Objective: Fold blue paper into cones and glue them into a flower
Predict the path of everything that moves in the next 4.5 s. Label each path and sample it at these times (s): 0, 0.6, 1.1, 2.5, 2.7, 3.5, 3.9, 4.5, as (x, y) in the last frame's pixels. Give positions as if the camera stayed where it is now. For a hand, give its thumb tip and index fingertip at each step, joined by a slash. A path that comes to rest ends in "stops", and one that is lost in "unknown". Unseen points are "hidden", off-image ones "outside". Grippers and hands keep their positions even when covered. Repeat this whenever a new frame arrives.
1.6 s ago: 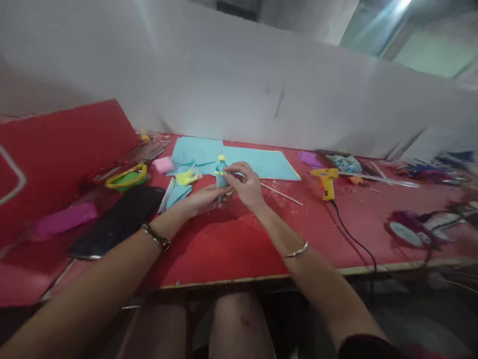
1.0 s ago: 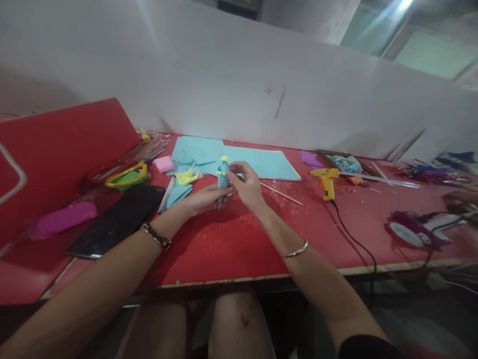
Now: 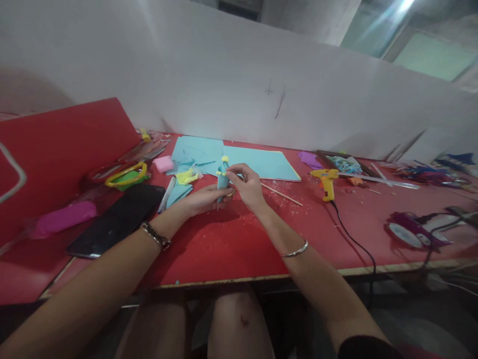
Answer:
blue paper cone with yellow trim: (223, 177) (223, 177) (223, 178) (208, 166) (205, 165) (209, 166) stops
left hand: (236, 190)/(229, 196) (238, 191)/(230, 197) (239, 192)/(227, 201) (226, 172)/(216, 183) (226, 172)/(216, 183) (225, 172)/(218, 183) (225, 173)/(216, 183) (229, 174)/(220, 182)

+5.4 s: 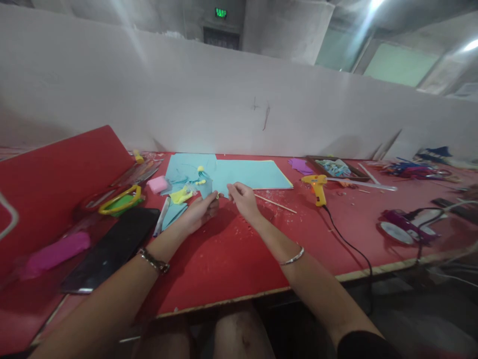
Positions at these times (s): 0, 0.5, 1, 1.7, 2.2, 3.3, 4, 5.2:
blue paper cone with yellow trim: (205, 185) (206, 185) (206, 186) (209, 185) (213, 189) (216, 191) stops
left hand: (221, 191)/(218, 200) (221, 192)/(218, 200) (223, 193)/(214, 202) (224, 193)/(216, 202) (228, 198)/(219, 210) (228, 202)/(221, 213) stops
right hand: (228, 184)/(230, 197) (234, 181)/(227, 191) (232, 183)/(225, 189) (226, 189)/(225, 186) (232, 181)/(234, 182) (223, 192)/(219, 191) (222, 190)/(222, 185) (220, 190)/(219, 180)

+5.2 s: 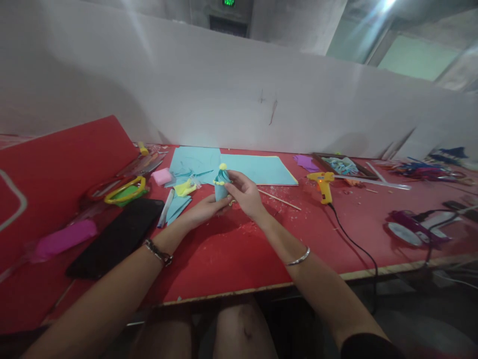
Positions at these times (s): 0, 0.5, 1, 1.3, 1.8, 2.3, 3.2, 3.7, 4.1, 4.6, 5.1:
blue paper cone with yellow trim: (221, 184) (221, 185) (222, 185) (208, 177) stops
left hand: (234, 196)/(225, 208) (234, 197)/(225, 209) (233, 196)/(225, 208) (223, 183)/(217, 199) (224, 184)/(217, 196) stops
right hand: (225, 184)/(224, 173) (225, 183)/(224, 173) (229, 181)/(224, 172) (228, 182)/(226, 178) (222, 189)/(219, 185) (225, 187)/(222, 188) (226, 186)/(223, 186) (236, 177)/(234, 179) (240, 176)/(236, 182) (233, 179)/(232, 177) (229, 181)/(234, 183)

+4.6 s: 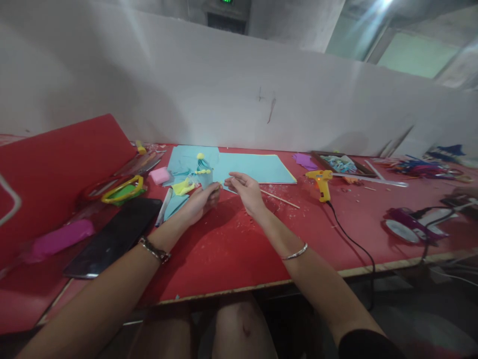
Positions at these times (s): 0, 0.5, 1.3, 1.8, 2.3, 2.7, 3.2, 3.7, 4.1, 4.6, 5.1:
blue paper cone with yellow trim: (205, 174) (205, 174) (205, 174) (205, 175) (208, 175) (209, 175) (211, 176) (217, 181) stops
left hand: (221, 183)/(215, 193) (220, 183)/(216, 193) (222, 183)/(217, 192) (222, 184)/(217, 195) (224, 186)/(218, 195) (224, 186)/(219, 195) (226, 188)/(219, 196) (231, 193)/(223, 202) (232, 194)/(225, 203) stops
right hand: (230, 178)/(230, 176) (227, 180)/(232, 182) (232, 176)/(230, 177) (229, 178)/(230, 179) (236, 172)/(235, 177) (234, 174)/(232, 176) (229, 177)/(229, 174) (225, 180)/(222, 179) (224, 180)/(221, 180) (227, 179)/(224, 176) (226, 180)/(225, 180)

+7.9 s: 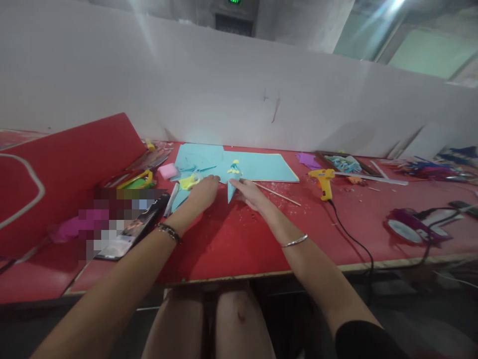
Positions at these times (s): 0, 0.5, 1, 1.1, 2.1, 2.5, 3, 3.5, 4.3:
blue paper cone with yellow trim: (233, 179) (230, 187) (229, 188) (227, 189) (224, 196) stops
left hand: (211, 185)/(218, 182) (216, 180)/(215, 189) (222, 185)/(221, 195) (222, 185)/(222, 196) (228, 182)/(227, 191) (227, 181)/(223, 190) stops
right hand: (229, 180)/(228, 183) (228, 191)/(230, 196) (226, 194)/(231, 198) (224, 195)/(231, 199) (226, 187)/(221, 187) (228, 186)/(223, 184) (226, 184)/(226, 187) (227, 181)/(227, 183) (226, 184)/(221, 180)

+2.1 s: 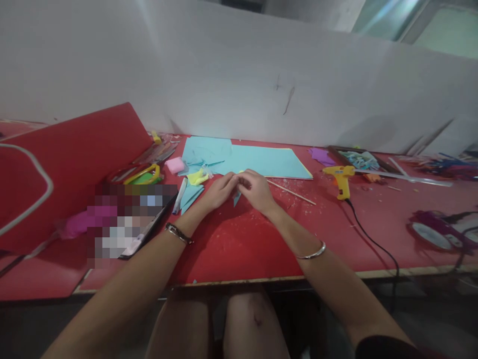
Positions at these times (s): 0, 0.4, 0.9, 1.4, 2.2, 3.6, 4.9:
left hand: (239, 177)/(238, 187) (238, 176)/(234, 186) (237, 173)/(233, 186) (239, 173)/(233, 186) (239, 175)/(234, 183) (233, 173)/(231, 180) (231, 177)/(230, 184)
right hand: (237, 182)/(232, 183) (239, 182)/(234, 180) (238, 180)/(237, 183) (239, 176)/(238, 179) (237, 179)/(231, 176) (251, 167)/(251, 168) (256, 166)/(251, 166)

